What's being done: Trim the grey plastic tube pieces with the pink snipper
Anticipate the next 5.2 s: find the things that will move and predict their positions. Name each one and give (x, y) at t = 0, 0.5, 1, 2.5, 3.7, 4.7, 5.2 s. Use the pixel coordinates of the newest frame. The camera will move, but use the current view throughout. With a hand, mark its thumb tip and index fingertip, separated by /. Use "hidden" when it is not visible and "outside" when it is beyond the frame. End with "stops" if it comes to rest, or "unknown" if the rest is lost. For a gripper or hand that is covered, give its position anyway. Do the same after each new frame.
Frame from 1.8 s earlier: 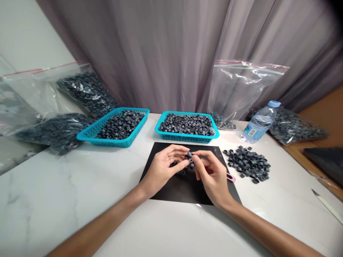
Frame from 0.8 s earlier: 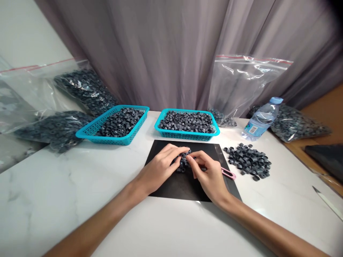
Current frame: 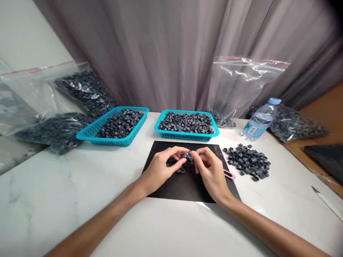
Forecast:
grey plastic tube piece: (190, 157) (189, 154) (186, 154) (185, 155) (187, 155) (187, 155) (183, 158)
left hand: (186, 161)/(190, 153) (188, 161)/(190, 156) (186, 159)/(184, 153) (182, 158)/(185, 155) (183, 160)/(186, 155) (185, 163)/(187, 159) (184, 162)/(183, 159)
right hand: (193, 154)/(194, 160) (195, 153)/(189, 147) (191, 157)/(184, 149) (190, 158)/(185, 151) (190, 158)/(189, 152) (191, 155)/(189, 152) (186, 161)/(183, 156)

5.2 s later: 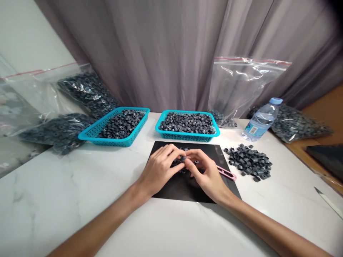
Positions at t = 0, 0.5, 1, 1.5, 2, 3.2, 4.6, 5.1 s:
grey plastic tube piece: (183, 158) (183, 157) (187, 153) (187, 154) (186, 152) (182, 156) (248, 43) hidden
left hand: (184, 162)/(184, 159) (186, 161)/(185, 155) (186, 159)/(187, 153) (185, 156)/(185, 154) (185, 153)/(186, 156) (182, 150)/(187, 153) (179, 160)/(181, 160) (183, 156)/(183, 155)
right hand: (186, 161)/(184, 157) (187, 158)/(185, 157) (191, 155)/(190, 152) (192, 154)/(185, 152) (195, 152)/(187, 150) (185, 161)/(181, 160) (252, 41)/(245, 45) (191, 164)/(187, 149)

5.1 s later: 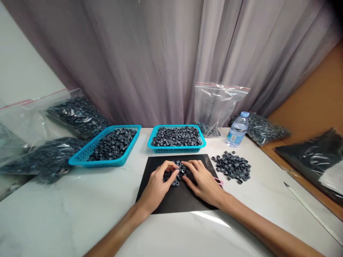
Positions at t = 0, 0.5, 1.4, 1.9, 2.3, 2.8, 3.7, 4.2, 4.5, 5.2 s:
grey plastic tube piece: hidden (182, 170) (179, 171) (175, 166) (161, 169) stops
left hand: (177, 171)/(178, 169) (185, 176)/(185, 168) (184, 175)/(180, 172) (181, 170)/(180, 169) (183, 171)/(185, 178) (185, 173)/(186, 186) (183, 168)/(188, 170) (184, 170)/(189, 170) (185, 172)/(189, 169) (186, 174)/(187, 172)
right hand: (185, 177)/(181, 163) (192, 176)/(183, 170) (192, 175)/(190, 175) (192, 175)/(189, 176) (194, 174)/(193, 174) (191, 180)/(185, 176) (193, 176)/(189, 171) (194, 176)/(191, 174) (194, 176)/(190, 174) (194, 177)/(187, 166)

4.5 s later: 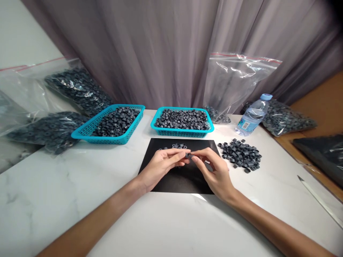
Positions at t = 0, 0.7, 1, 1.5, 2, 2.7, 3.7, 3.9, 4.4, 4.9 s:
left hand: (186, 154)/(191, 152) (187, 156)/(188, 154) (185, 154)/(189, 152) (185, 155)/(188, 154) (186, 156)/(188, 154) (189, 158)/(189, 154) stops
right hand: (195, 159)/(192, 156) (195, 160)/(189, 148) (196, 158)/(197, 158) (197, 159)/(195, 152) (197, 160)/(191, 156) (195, 160)/(193, 150) (195, 158)/(192, 154) stops

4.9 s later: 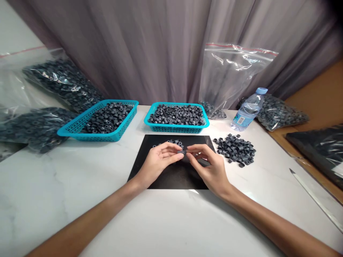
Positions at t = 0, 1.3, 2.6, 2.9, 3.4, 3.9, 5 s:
left hand: (184, 156)/(182, 151) (183, 159)/(186, 153) (182, 160)/(185, 155) (178, 160)/(186, 157) (184, 159)/(183, 154) stops
right hand: (190, 155)/(189, 151) (190, 156)/(191, 148) (189, 155)/(191, 143) (190, 153)/(192, 143) (194, 152)/(193, 146) (187, 161)/(182, 151) (191, 158)/(186, 155)

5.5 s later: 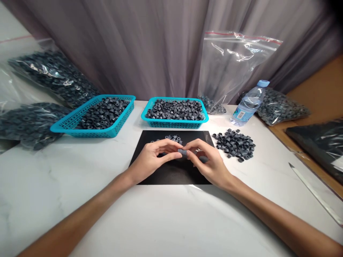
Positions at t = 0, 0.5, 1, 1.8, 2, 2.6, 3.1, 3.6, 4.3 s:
grey plastic tube piece: (183, 153) (182, 148) (184, 149) (182, 150) (183, 151) (181, 149) (181, 148) (185, 146) (181, 149)
left hand: (182, 156)/(182, 149) (181, 147)/(186, 155) (177, 142)/(181, 145) (183, 153)/(183, 146) (183, 152)/(183, 148) (179, 148)/(178, 150) (181, 150)/(179, 152) (176, 145)/(176, 148) (180, 152)/(181, 152)
right hand: (188, 153)/(185, 152) (184, 156)/(183, 145) (184, 155)/(183, 149) (184, 158)/(181, 147) (185, 157)/(183, 149) (185, 154)/(188, 149) (186, 151)/(186, 152) (189, 148)/(191, 151) (184, 153)/(184, 152)

